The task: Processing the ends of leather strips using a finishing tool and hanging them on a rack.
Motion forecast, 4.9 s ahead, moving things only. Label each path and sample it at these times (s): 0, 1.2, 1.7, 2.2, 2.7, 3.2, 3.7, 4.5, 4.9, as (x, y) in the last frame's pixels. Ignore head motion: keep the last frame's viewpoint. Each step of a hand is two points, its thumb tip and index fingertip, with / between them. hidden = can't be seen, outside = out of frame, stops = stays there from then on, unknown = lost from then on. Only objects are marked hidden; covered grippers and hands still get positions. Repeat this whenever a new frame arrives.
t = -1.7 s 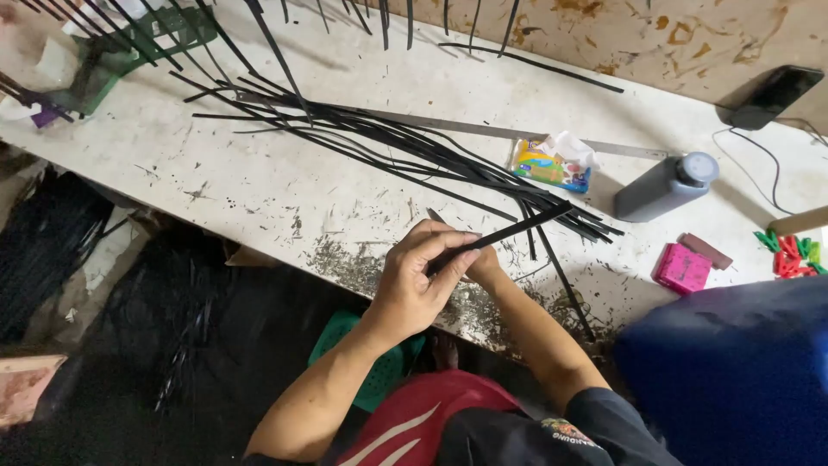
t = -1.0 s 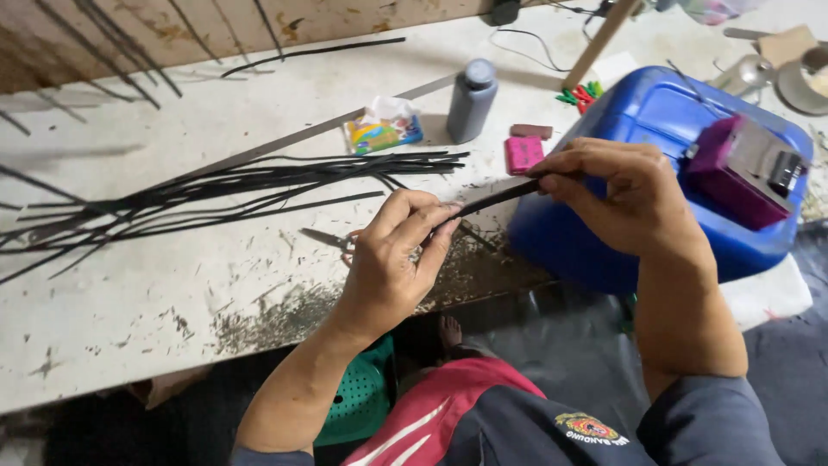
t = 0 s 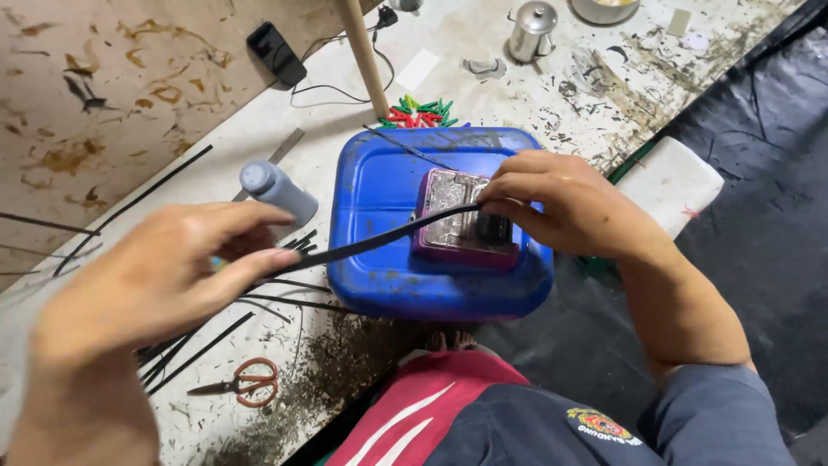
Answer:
black leather strip: (362, 245) (449, 199) (452, 199) (457, 196) (456, 194) (450, 198) (451, 199) (489, 203) (482, 201)
left hand: (288, 267)/(292, 231) (428, 200)/(437, 195) (431, 202)/(439, 194) (436, 204)/(437, 205) (438, 190)/(433, 194) (427, 196)/(427, 198) (425, 198)/(429, 200) (464, 204)/(462, 207) (468, 204)/(464, 209)
right hand: (487, 208)/(483, 206) (488, 193)/(486, 196) (490, 197)/(488, 196) (496, 196)/(501, 198) (493, 193)/(497, 196) (483, 194)/(485, 196) (483, 197)/(489, 197) (526, 207)/(527, 206) (496, 200)/(500, 201)

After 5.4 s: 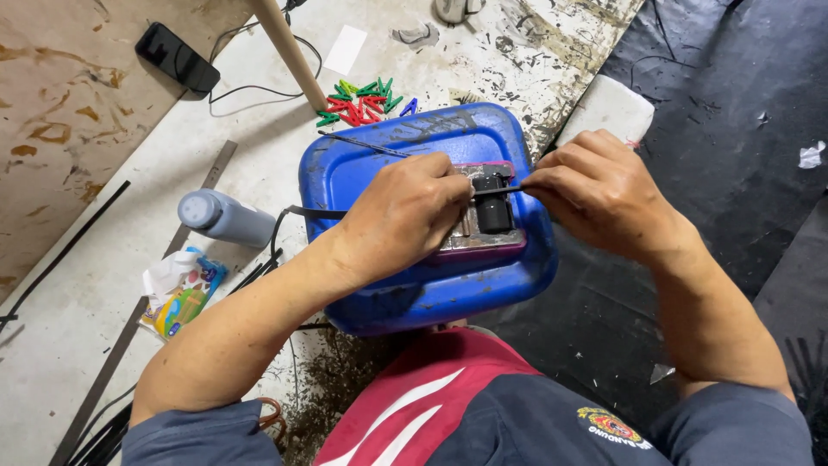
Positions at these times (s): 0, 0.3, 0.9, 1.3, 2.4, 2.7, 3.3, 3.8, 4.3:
right hand: (525, 186)/(529, 182) (516, 189)/(519, 181) (542, 183)/(548, 178) (491, 191)/(499, 186) (538, 191)/(543, 185) (488, 191)/(496, 188) (513, 191)/(518, 185) (540, 187)/(546, 184) (492, 192)/(500, 185)

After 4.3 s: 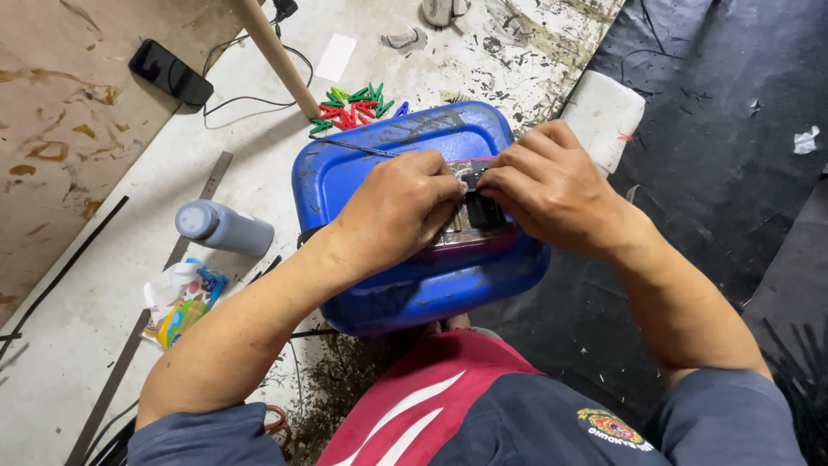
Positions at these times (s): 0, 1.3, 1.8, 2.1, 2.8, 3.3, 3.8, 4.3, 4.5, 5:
black leather strip: (472, 189) (466, 189) (476, 190) (480, 189) (491, 187) (483, 188) (472, 190) stops
right hand: (481, 187)/(489, 180) (472, 187)/(482, 182) (491, 187)/(495, 183) (497, 181)/(506, 178) (519, 181)/(524, 179) (499, 183)/(509, 176) (482, 186)/(492, 181) stops

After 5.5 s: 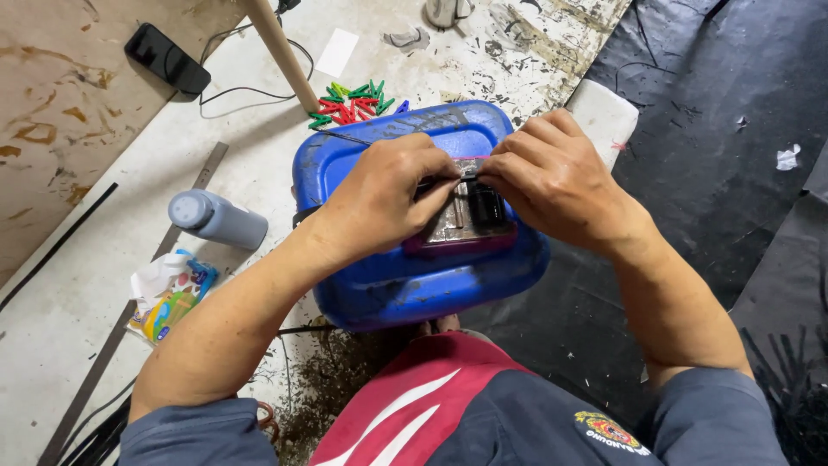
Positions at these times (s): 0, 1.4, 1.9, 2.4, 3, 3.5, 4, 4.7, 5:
black leather strip: (468, 179) (488, 177) (490, 177) (481, 177) (490, 180) (486, 177) (476, 177) (477, 177) (487, 177)
right hand: (479, 172)/(488, 168) (507, 174)/(514, 168) (513, 173)/(521, 170) (498, 176)/(504, 169) (512, 174)/(520, 170) (505, 176)/(516, 169) (483, 175)/(494, 168) (484, 176)/(493, 169) (506, 177)/(518, 167)

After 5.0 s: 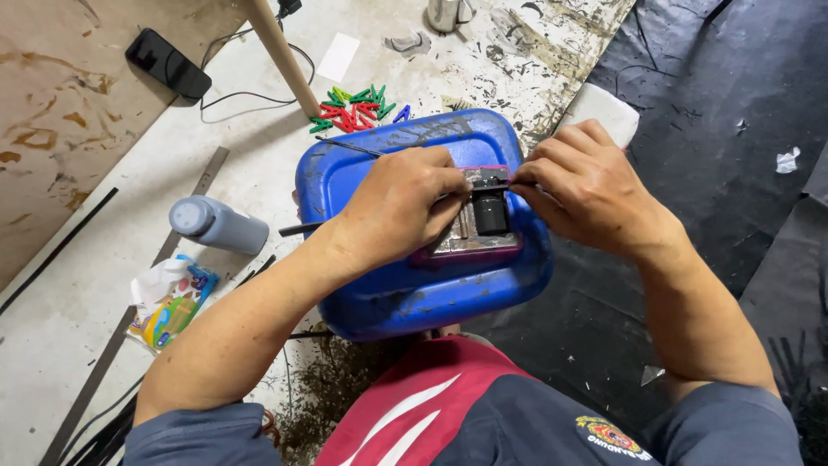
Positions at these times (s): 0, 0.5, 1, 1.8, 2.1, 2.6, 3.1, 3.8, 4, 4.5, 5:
right hand: (508, 188)/(521, 178) (491, 187)/(504, 178) (490, 185)/(495, 178) (510, 185)/(523, 176) (494, 189)/(508, 180) (503, 183)/(515, 175) (499, 186)/(514, 178) (487, 178)/(502, 174) (498, 181)/(515, 176) (495, 181)/(510, 177) (488, 180)/(503, 177)

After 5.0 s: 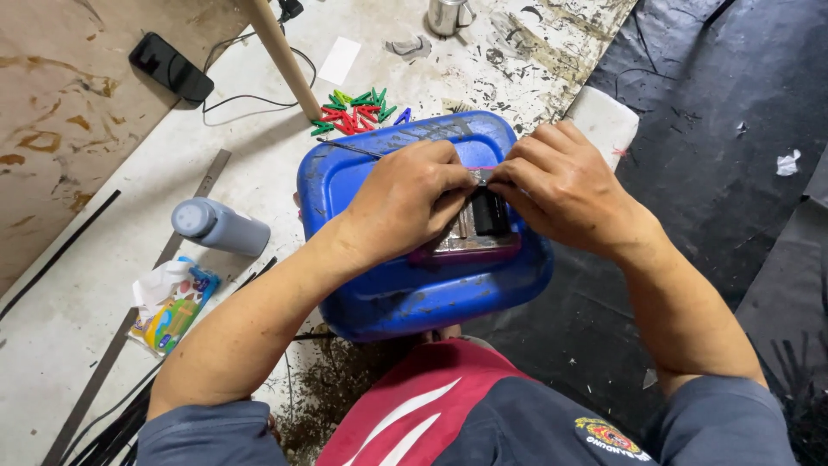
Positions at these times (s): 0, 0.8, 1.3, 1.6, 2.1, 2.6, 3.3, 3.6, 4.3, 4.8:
black leather strip: (481, 183) (495, 182) (502, 184) (512, 183) (520, 184) (538, 186) (643, 240) (703, 300) outside outside
left hand: (474, 189)/(466, 194) (468, 193)/(481, 190) (473, 196)/(505, 180) (482, 204)/(510, 180) (489, 197)/(519, 182) (459, 188)/(532, 145) (647, 254)/(621, 271) (716, 299)/(690, 322) outside outside
right hand: (488, 181)/(502, 179) (503, 181)/(516, 175) (506, 182)/(522, 177) (514, 180)/(532, 175) (525, 182)/(543, 179) (553, 183)/(561, 182) (650, 236)/(667, 233) (687, 291)/(708, 290) (677, 435)/(674, 422) outside

